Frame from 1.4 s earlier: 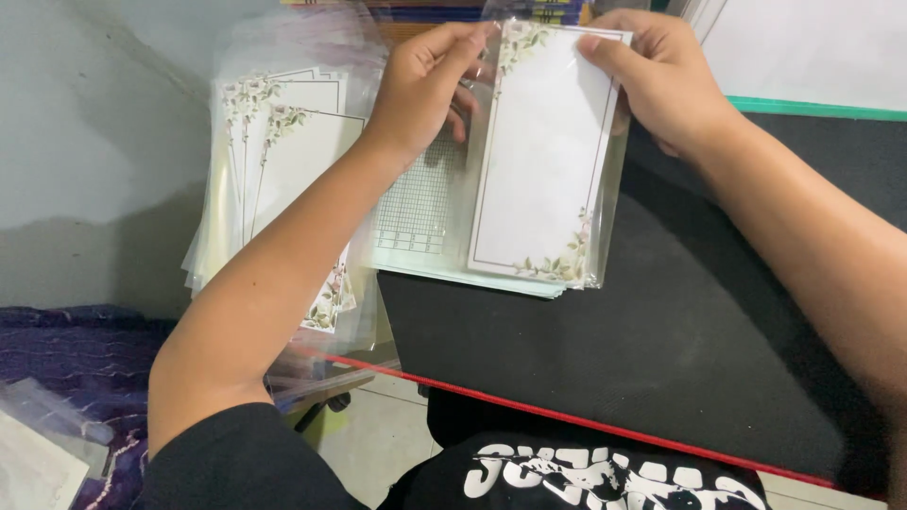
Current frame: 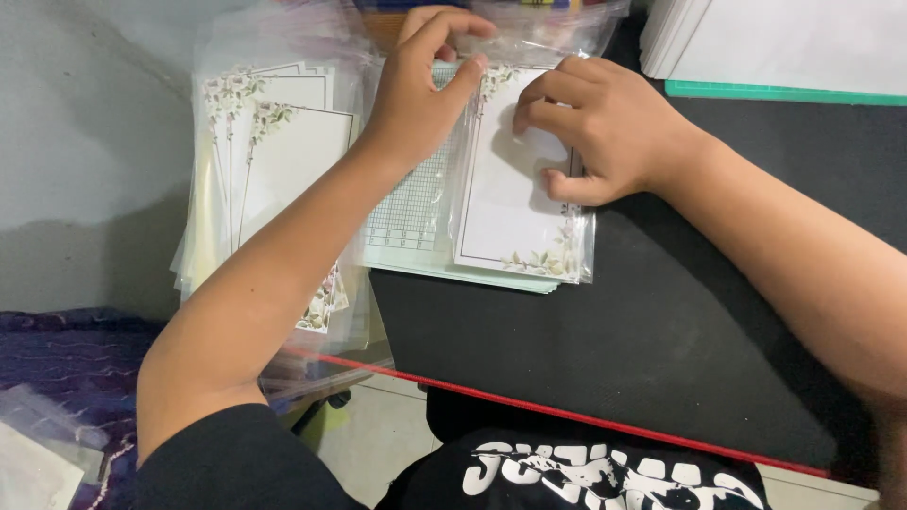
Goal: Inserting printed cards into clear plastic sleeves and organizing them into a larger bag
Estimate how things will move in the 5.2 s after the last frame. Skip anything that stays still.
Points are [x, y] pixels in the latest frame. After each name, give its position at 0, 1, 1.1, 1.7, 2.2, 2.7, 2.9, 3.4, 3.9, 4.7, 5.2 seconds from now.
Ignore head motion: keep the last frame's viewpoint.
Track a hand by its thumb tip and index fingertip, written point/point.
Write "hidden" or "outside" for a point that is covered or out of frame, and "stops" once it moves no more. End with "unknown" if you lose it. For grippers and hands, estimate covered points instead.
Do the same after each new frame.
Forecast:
floral-bordered card in clear plastic sleeve: [291, 211] [291, 211] [291, 211] [291, 211] [291, 211] [291, 211] [291, 211] [291, 211] [291, 211] [318, 225] [329, 221]
left hand: [476, 62]/[491, 38] [518, 123]/[499, 78] [517, 127]/[499, 80] [519, 127]/[496, 81] [514, 126]/[491, 82] [512, 117]/[493, 82] [512, 118]/[496, 85] [511, 119]/[491, 92] [326, 130]/[333, 65] [345, 290]/[327, 250] [355, 322]/[348, 251]
right hand: [543, 174]/[521, 133] [535, 130]/[542, 101] [526, 130]/[539, 99] [524, 132]/[538, 95] [455, 263]/[484, 241] [474, 233]/[516, 239] [472, 244]/[513, 248] [475, 250]/[502, 246] [466, 249]/[493, 244] [477, 189]/[503, 203] [547, 90]/[573, 113]

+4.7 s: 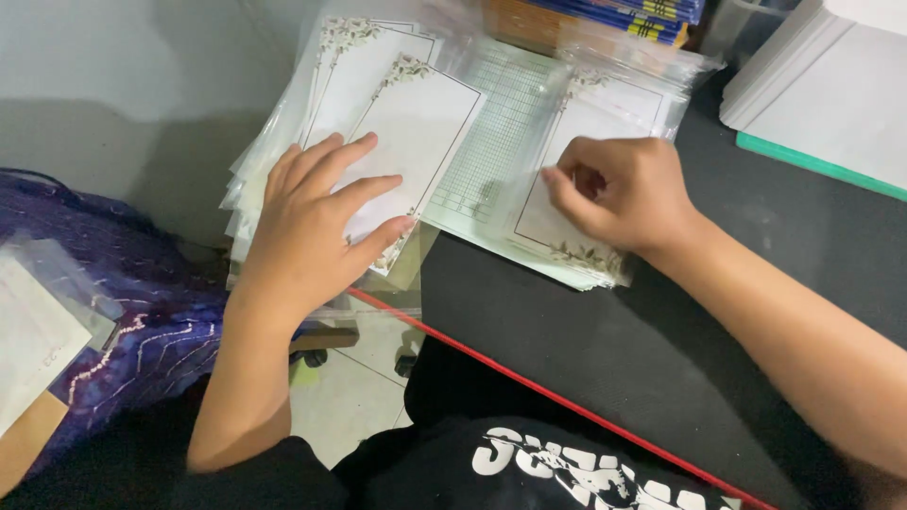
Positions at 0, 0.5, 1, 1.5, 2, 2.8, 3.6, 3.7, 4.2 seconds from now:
floral-bordered card in clear plastic sleeve: [398, 160] [407, 160] [477, 133] [585, 214] [614, 175] [632, 232] [629, 236] [628, 245] [605, 190]
left hand: [406, 226]/[399, 185] [406, 258]/[418, 192] [466, 149]/[535, 120] [619, 279]/[736, 319] [529, 87]/[536, 90] [587, 131]/[601, 114] [592, 151]/[605, 87] [591, 154]/[602, 88] [575, 95]/[580, 86]
right hand: [552, 170]/[569, 191] [638, 101]/[652, 130] [671, 76]/[642, 123] [670, 72]/[678, 59] [749, 19]/[734, 59] [817, 81]/[785, 97] [694, 185]/[720, 149] [703, 176]/[725, 159] [677, 104]/[704, 111]

